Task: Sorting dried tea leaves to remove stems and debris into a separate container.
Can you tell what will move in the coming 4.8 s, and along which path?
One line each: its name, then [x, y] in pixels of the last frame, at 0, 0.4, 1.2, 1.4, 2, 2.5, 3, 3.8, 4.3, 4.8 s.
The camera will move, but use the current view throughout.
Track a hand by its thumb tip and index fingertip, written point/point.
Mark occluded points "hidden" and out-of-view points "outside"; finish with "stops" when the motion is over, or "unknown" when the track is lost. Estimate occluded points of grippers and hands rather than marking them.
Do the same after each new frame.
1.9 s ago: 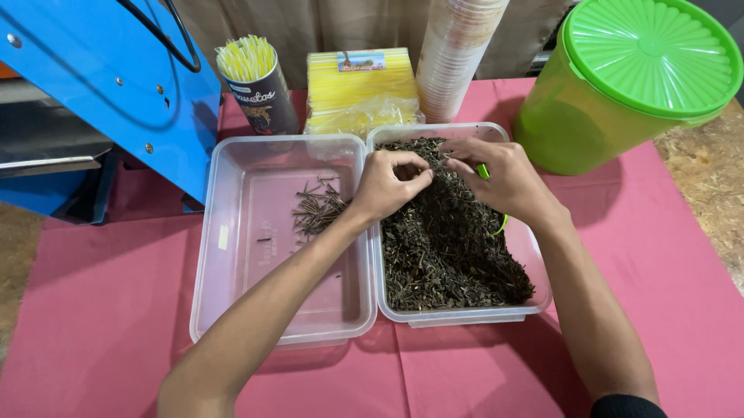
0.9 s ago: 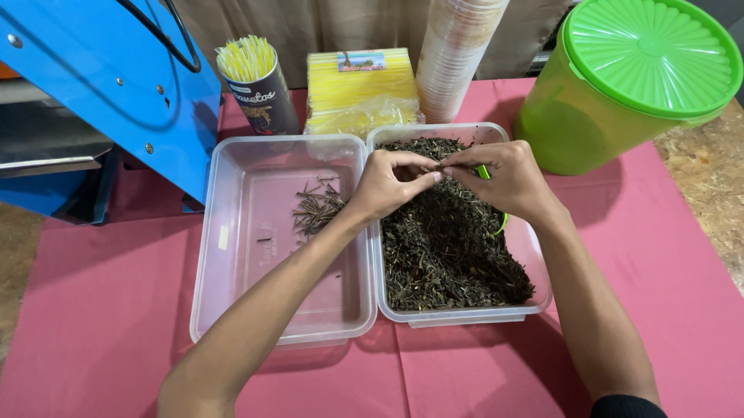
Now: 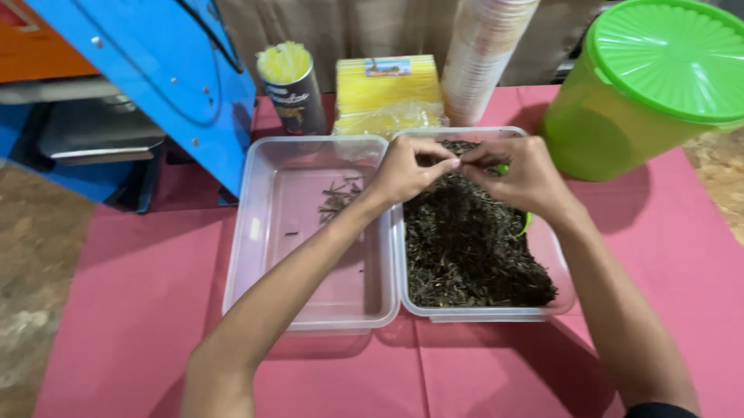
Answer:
bunch of brown tea stems: [341, 203] [341, 203] [336, 211] [338, 209] [321, 185] [316, 187] [320, 185] [335, 209] [340, 204] [340, 204]
left hand: [456, 162]/[460, 157] [374, 173]/[374, 165] [328, 233]/[338, 194] [325, 224]/[339, 207] [333, 203]/[334, 174] [329, 202]/[334, 179] [332, 196]/[330, 176] [329, 219]/[334, 210] [372, 185]/[378, 181] [392, 163]/[404, 171]
right hand: [463, 173]/[461, 159] [381, 177]/[373, 163] [345, 237]/[335, 207] [340, 229]/[330, 217] [325, 187]/[322, 170] [327, 186]/[323, 170] [331, 194]/[323, 176] [339, 191]/[328, 183] [385, 159]/[382, 145] [482, 169]/[489, 152]

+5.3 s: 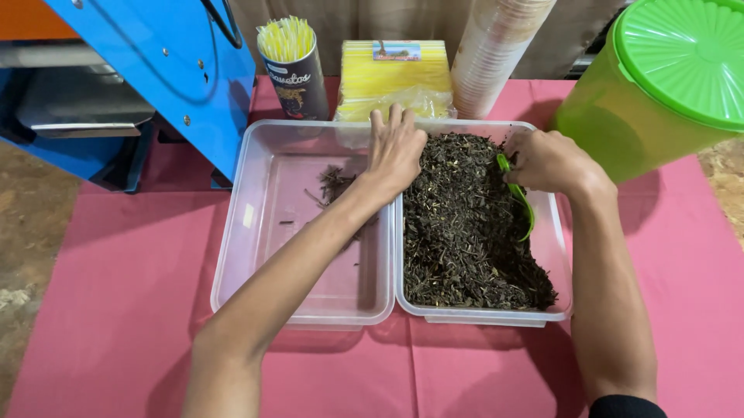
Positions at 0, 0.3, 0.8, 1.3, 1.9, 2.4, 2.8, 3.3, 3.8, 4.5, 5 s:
green plastic spoon: [518, 195] [524, 190] [515, 137] [506, 143] [518, 178] [509, 158] [508, 164] [456, 262] [450, 278] [455, 236] [487, 202]
left hand: [397, 155]/[409, 157] [412, 143]/[424, 139] [446, 150]/[452, 144] [445, 156]/[453, 151] [446, 157]/[453, 153] [448, 159]/[454, 155] [448, 158]/[453, 154] [448, 160]/[453, 156] [450, 159]/[454, 155] [448, 158]/[455, 155] [448, 145]/[451, 146]
right hand: [509, 184]/[508, 155] [498, 167]/[502, 162] [508, 124]/[503, 112] [498, 135]/[498, 130] [508, 154]/[512, 158] [509, 133]/[514, 135] [510, 137]/[515, 134] [456, 236]/[456, 233] [455, 275]/[469, 277] [466, 225]/[454, 233] [499, 195]/[512, 210]

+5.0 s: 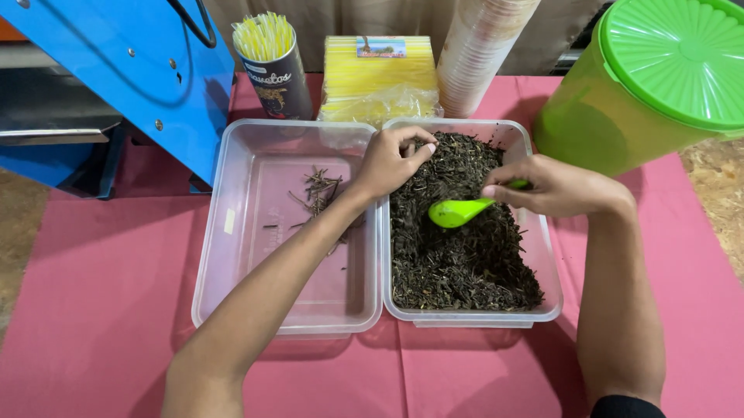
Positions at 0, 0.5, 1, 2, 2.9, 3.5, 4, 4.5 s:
green plastic spoon: [474, 207] [471, 203] [433, 222] [459, 215] [517, 170] [504, 154] [503, 131] [503, 131]
right hand: [486, 199]/[499, 214] [485, 206]/[487, 210] [458, 229]/[434, 203] [482, 220]/[486, 219] [529, 154]/[529, 142] [509, 144]/[500, 121] [498, 189]/[492, 170] [467, 226]/[480, 219]

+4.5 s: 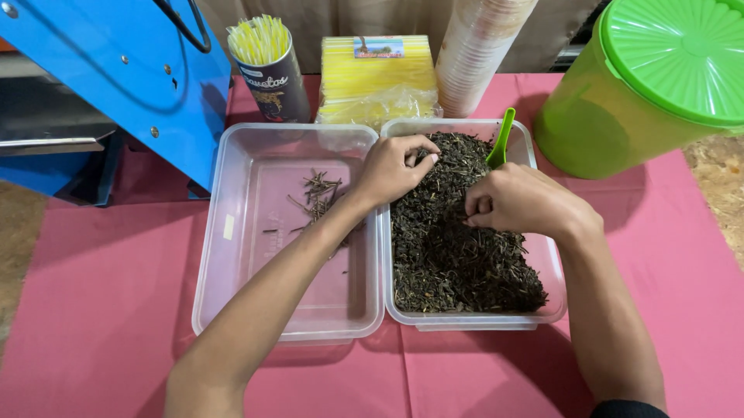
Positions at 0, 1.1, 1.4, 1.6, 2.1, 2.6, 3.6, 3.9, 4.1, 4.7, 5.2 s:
left hand: [433, 162]/[440, 155] [440, 162]/[450, 158] [440, 156]/[445, 147] [437, 159]/[443, 150] [435, 159]/[439, 148] [432, 151]/[435, 143] [431, 157]/[436, 152] [433, 156]/[437, 149] [432, 156]/[436, 148] [432, 154]/[438, 137] [428, 156]/[435, 138]
right hand: [469, 227]/[482, 220] [465, 153]/[456, 139] [458, 160]/[450, 147] [452, 169]/[447, 157] [453, 167]/[453, 151] [466, 193]/[466, 166] [466, 178]/[462, 165] [475, 161]/[470, 153] [455, 159]/[436, 139] [466, 167]/[462, 154] [462, 160]/[457, 154]

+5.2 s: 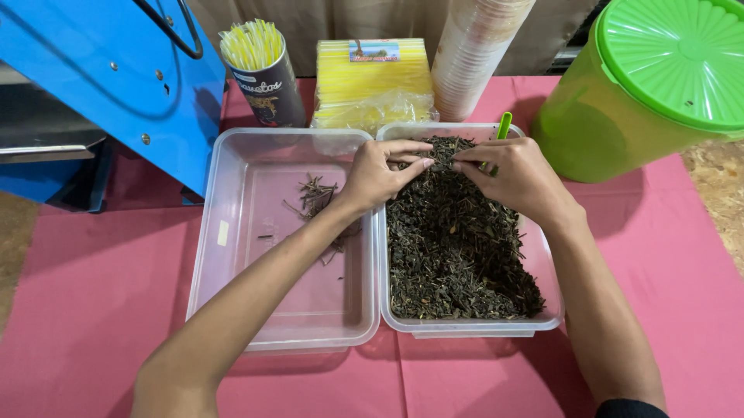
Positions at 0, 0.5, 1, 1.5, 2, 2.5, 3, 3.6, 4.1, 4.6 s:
green plastic spoon: [501, 136] [501, 136] [501, 136] [501, 136] [501, 136] [501, 136] [501, 136] [501, 136] [494, 139] [523, 172]
left hand: [425, 162]/[432, 144] [423, 164]/[427, 153] [422, 166]/[426, 150] [427, 171]/[432, 159] [445, 165]/[443, 151] [442, 169]/[440, 156] [439, 169]/[438, 153] [435, 167]/[436, 153] [440, 173]/[441, 157] [447, 213]/[455, 204]
right hand: [460, 166]/[455, 160] [462, 168]/[456, 162] [471, 191]/[468, 182] [476, 166]/[468, 154] [451, 171]/[448, 156] [448, 174]/[439, 159] [443, 180]/[434, 153] [460, 213]/[461, 174] [478, 153]/[500, 135] [511, 155]/[525, 148]

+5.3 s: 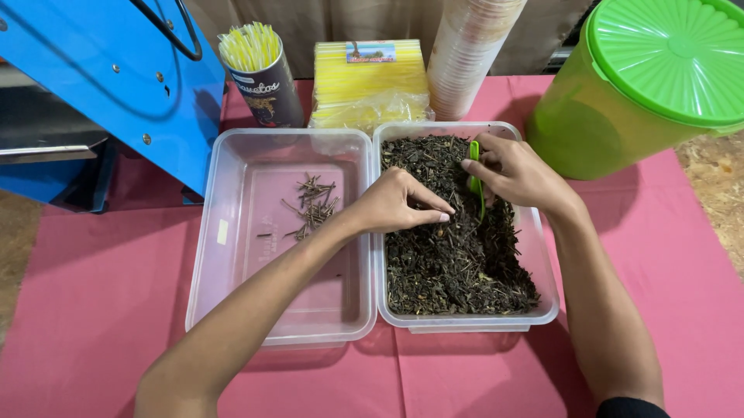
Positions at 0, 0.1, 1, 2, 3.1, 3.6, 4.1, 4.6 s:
green plastic spoon: [477, 182] [475, 182] [492, 128] [486, 144] [489, 138] stops
left hand: [443, 218]/[455, 210] [445, 218]/[458, 210] [430, 170]/[431, 155] [432, 173]/[435, 163] [428, 161]/[429, 151] stops
right hand: [468, 167]/[472, 167] [468, 167]/[468, 170] [499, 112]/[505, 109] [481, 146]/[481, 114] [474, 171]/[469, 170] [452, 185]/[444, 177] [460, 251]/[456, 203] [483, 176]/[479, 163]

